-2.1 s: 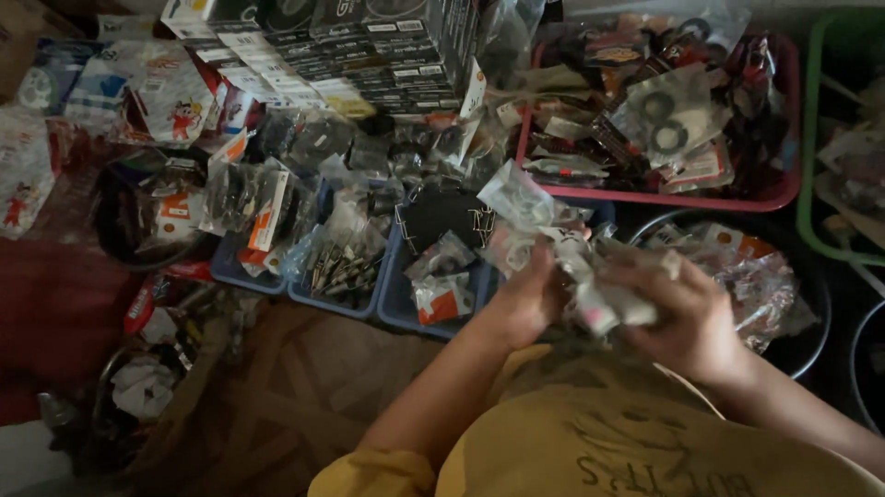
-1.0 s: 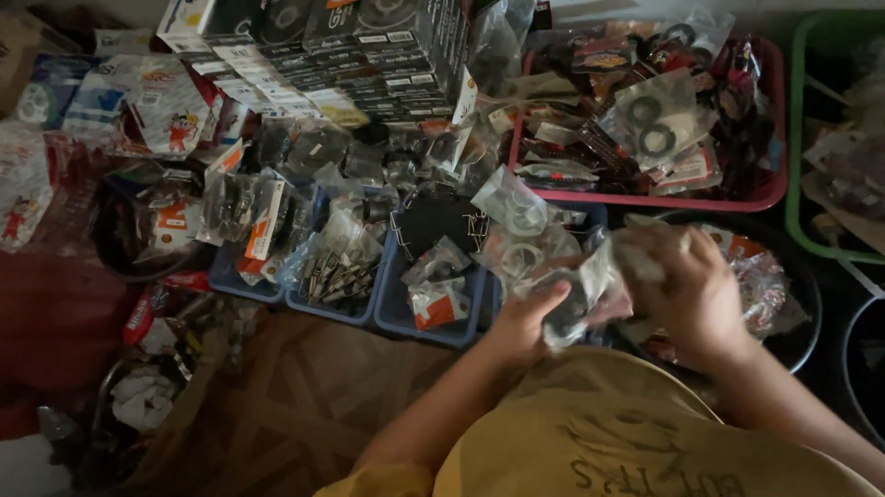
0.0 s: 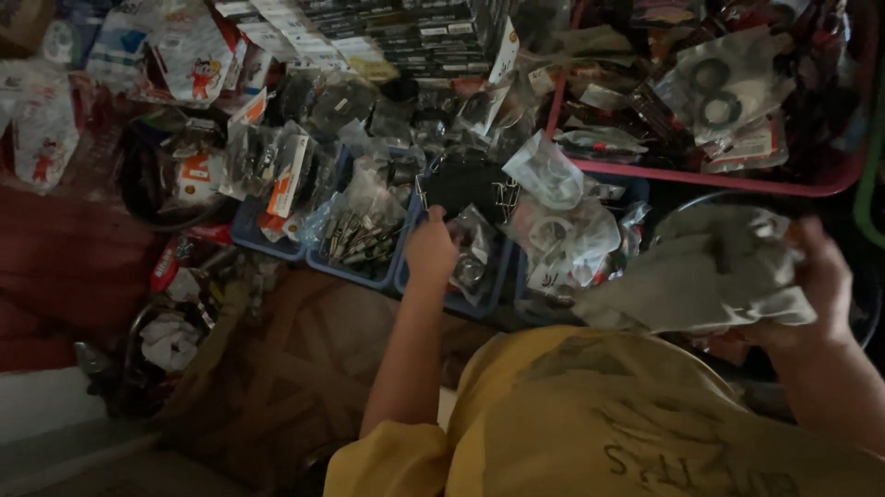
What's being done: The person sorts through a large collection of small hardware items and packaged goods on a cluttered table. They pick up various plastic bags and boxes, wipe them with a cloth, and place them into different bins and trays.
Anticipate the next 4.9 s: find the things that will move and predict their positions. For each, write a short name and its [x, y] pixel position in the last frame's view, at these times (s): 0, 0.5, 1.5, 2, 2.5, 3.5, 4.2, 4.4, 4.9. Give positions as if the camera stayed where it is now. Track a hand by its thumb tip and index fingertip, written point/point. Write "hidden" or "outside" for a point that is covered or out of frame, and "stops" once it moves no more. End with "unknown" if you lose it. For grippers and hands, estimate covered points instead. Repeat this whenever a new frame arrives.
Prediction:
grey wiping cloth: [705, 273] [696, 257] [727, 221] [640, 277] [661, 280] [769, 256] outside outside outside
clear packet with red and dark printed card: [458, 225] [453, 220] [644, 272] [634, 283] [600, 235] [770, 182] [796, 117] stops
left hand: [459, 234]/[439, 214] [438, 228]/[432, 226] [603, 280]/[602, 278] [635, 271]/[626, 216] [575, 239]/[565, 230] [604, 271]/[604, 254] [547, 270]/[552, 261] [557, 271]/[560, 261] [576, 261]/[586, 255]
right hand: [810, 229]/[750, 220] [759, 276]/[735, 216] [738, 219]/[745, 177] [612, 300]/[624, 237] [627, 281]/[648, 219] [780, 218]/[811, 199] outside outside outside

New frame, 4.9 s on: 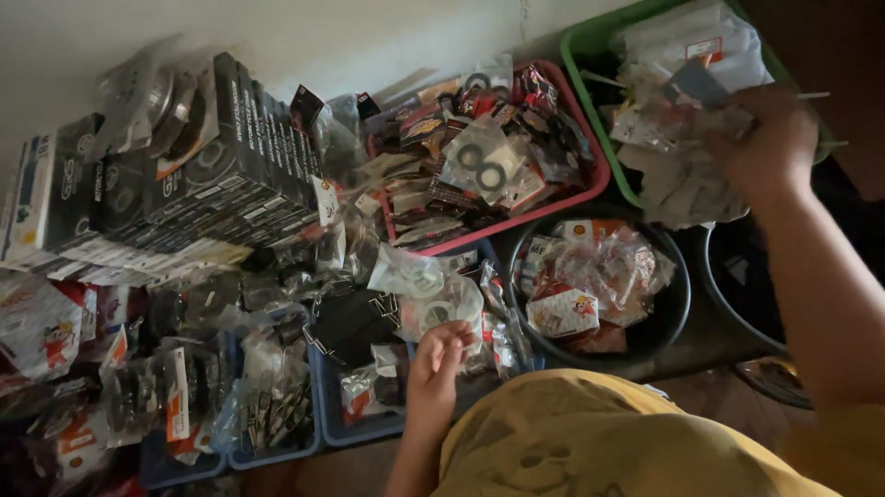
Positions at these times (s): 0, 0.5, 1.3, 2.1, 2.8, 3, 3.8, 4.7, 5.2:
grey wiping cloth: [698, 179] [534, 379] [585, 310] [650, 325] [690, 270] [778, 132] hidden [770, 114] [768, 221]
grey-backed packet with red print: [687, 99] [486, 292] [547, 345] [637, 262] [668, 211] [739, 13] [682, 51] stops
oil seal packet with orange and white label: hidden hidden hidden hidden hidden hidden hidden [730, 64] [712, 217]
left hand: [457, 344]/[465, 333] [471, 318]/[488, 312] [508, 338]/[538, 329] [597, 318]/[582, 293] [595, 322]/[600, 314] [539, 328]/[542, 316] [566, 323]/[566, 307] [563, 316]/[563, 301] [674, 271]/[654, 240]
right hand: [716, 139]/[733, 113] [535, 394]/[512, 370] [568, 287]/[567, 249] [650, 297]/[640, 279] [702, 234]/[679, 187] [725, 81]/[733, 42] [729, 154]/[726, 137] [756, 50]/[757, 42] [723, 194]/[712, 181]

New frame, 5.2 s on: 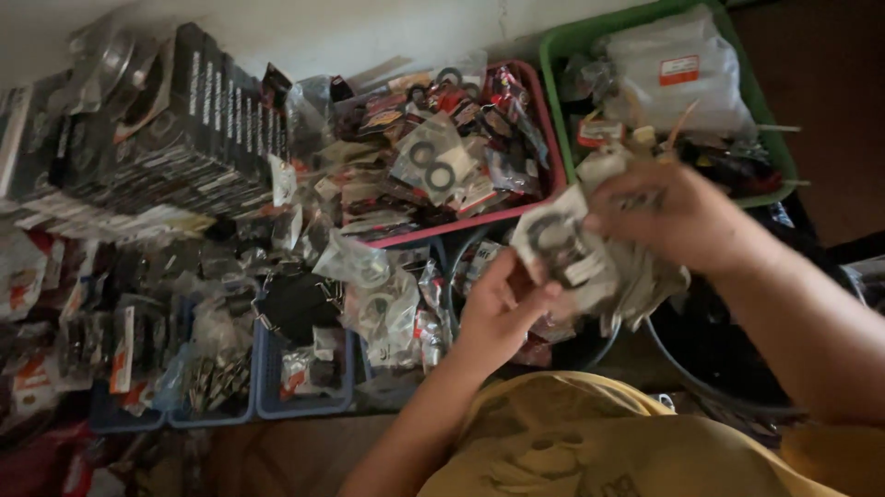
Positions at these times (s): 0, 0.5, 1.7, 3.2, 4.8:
grey wiping cloth: [639, 255] [501, 275] [543, 327] [614, 310] [534, 286]
oil seal packet with orange and white label: [564, 251] [481, 296] [490, 305] [402, 147] [402, 147]
black packet with red stripe: hidden hidden hidden [529, 248] [527, 280]
left hand: [548, 296]/[538, 263] [511, 332]/[503, 315] [455, 300]/[468, 292] [519, 284]/[520, 255] [511, 297]/[523, 263]
right hand: [600, 225]/[596, 211] [511, 317]/[491, 272] [508, 340]/[510, 298] [617, 319]/[605, 322] [524, 341]/[512, 284]

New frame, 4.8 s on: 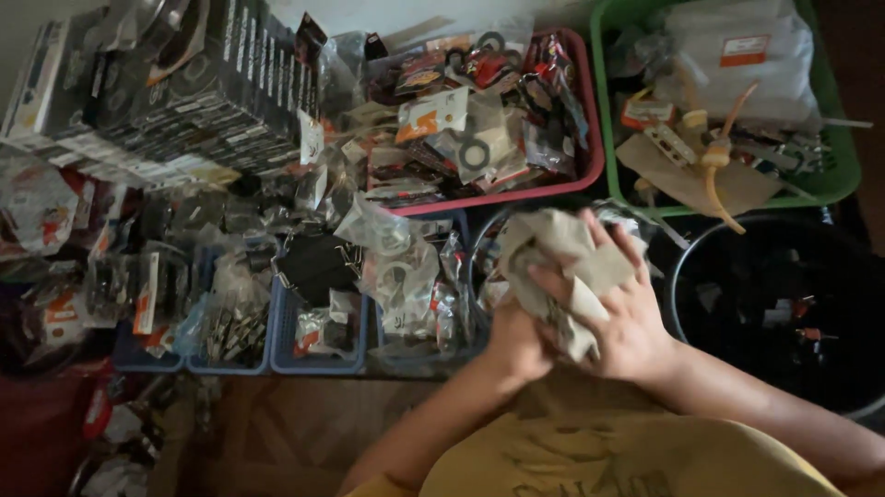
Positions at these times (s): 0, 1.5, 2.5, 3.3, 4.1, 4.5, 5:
grey wiping cloth: [560, 269] [643, 244] [682, 271] [846, 132] [596, 272] [550, 258] [682, 238]
black packet with red stripe: [553, 262] [537, 234] [539, 128] [546, 122] stops
shiny red packet: hidden hidden hidden hidden [540, 216] [547, 235] [557, 259]
left hand: [534, 278]/[550, 244] [511, 270]/[522, 313] [533, 158]/[525, 126] [558, 166]/[547, 137] [530, 230]/[530, 212] [542, 274]/[560, 267] [541, 280]/[550, 279]
right hand: [543, 325]/[536, 265] [612, 314]/[615, 249] [687, 266]/[709, 230] [799, 154]/[815, 140] [591, 306]/[600, 286] [554, 288]/[529, 251] [660, 262]/[653, 221]

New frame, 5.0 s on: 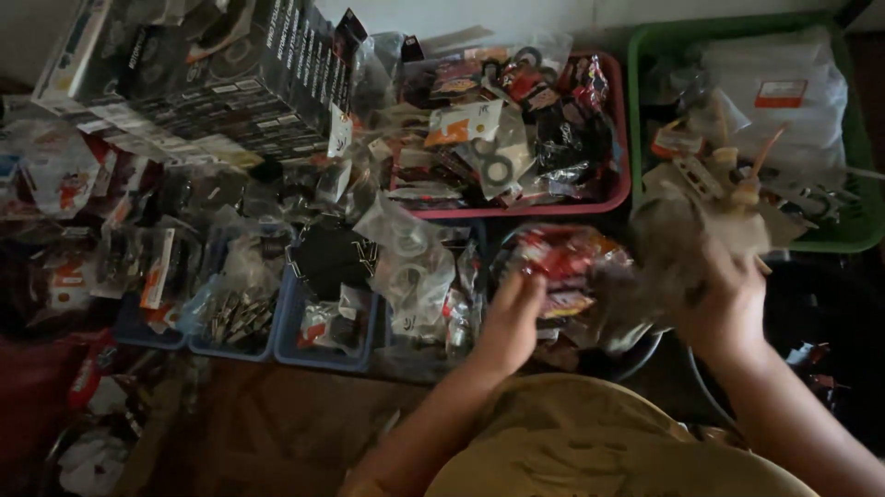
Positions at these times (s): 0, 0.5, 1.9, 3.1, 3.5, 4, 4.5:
grey wiping cloth: [684, 255] [643, 327] [741, 276] [828, 228] [822, 241] [798, 217] [615, 268]
shiny red packet: [560, 265] [590, 279] [550, 58] [538, 98] stops
fuel filter with orange hoses: [747, 191] [747, 191] [747, 191] [834, 113] [722, 153] stops
clear parts packet with orange and white header: hidden hidden hidden hidden hidden [749, 142] [514, 256]
left hand: [543, 284]/[551, 284] [560, 291]/[570, 260] [550, 75]/[557, 39] [515, 264]/[523, 234] [531, 276]/[541, 252] [562, 283]/[562, 225] [519, 238]/[537, 248]
right hand: [661, 277]/[659, 236] [636, 308]/[654, 279] [825, 250]/[817, 239] [861, 125]/[869, 106] [812, 133]/[818, 125] [813, 173]/[805, 142] [617, 250]/[611, 211]

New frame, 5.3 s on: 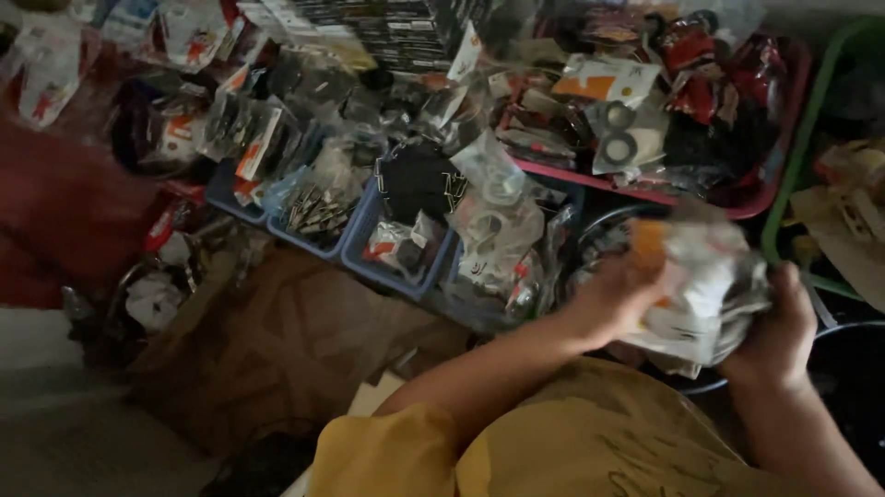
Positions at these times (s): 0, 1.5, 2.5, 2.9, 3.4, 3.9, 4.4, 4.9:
grey wiping cloth: [733, 283] [691, 310] [712, 276] [819, 251] [624, 277] [629, 276] [653, 303] [651, 313]
clear parts packet with orange and white header: [680, 283] [643, 296] hidden hidden hidden hidden hidden hidden
clear bag with pale metal ring: [488, 168] [488, 168] [488, 168] [488, 168] [488, 168] [488, 168] [497, 166] [520, 153]
left hand: [663, 272]/[677, 245] [633, 318]/[629, 300] [567, 278]/[570, 262] [569, 314]/[585, 293] [565, 337]/[572, 311] [454, 155]/[435, 122] [481, 169]/[462, 149] [483, 150]/[502, 151]
right hand: [781, 275]/[731, 252] [687, 297]/[685, 284] [695, 162]/[724, 151] [850, 210]/[883, 177] [605, 308]/[645, 265] [592, 331]/[612, 292] [615, 333]/[644, 313] [658, 333]/[665, 313]

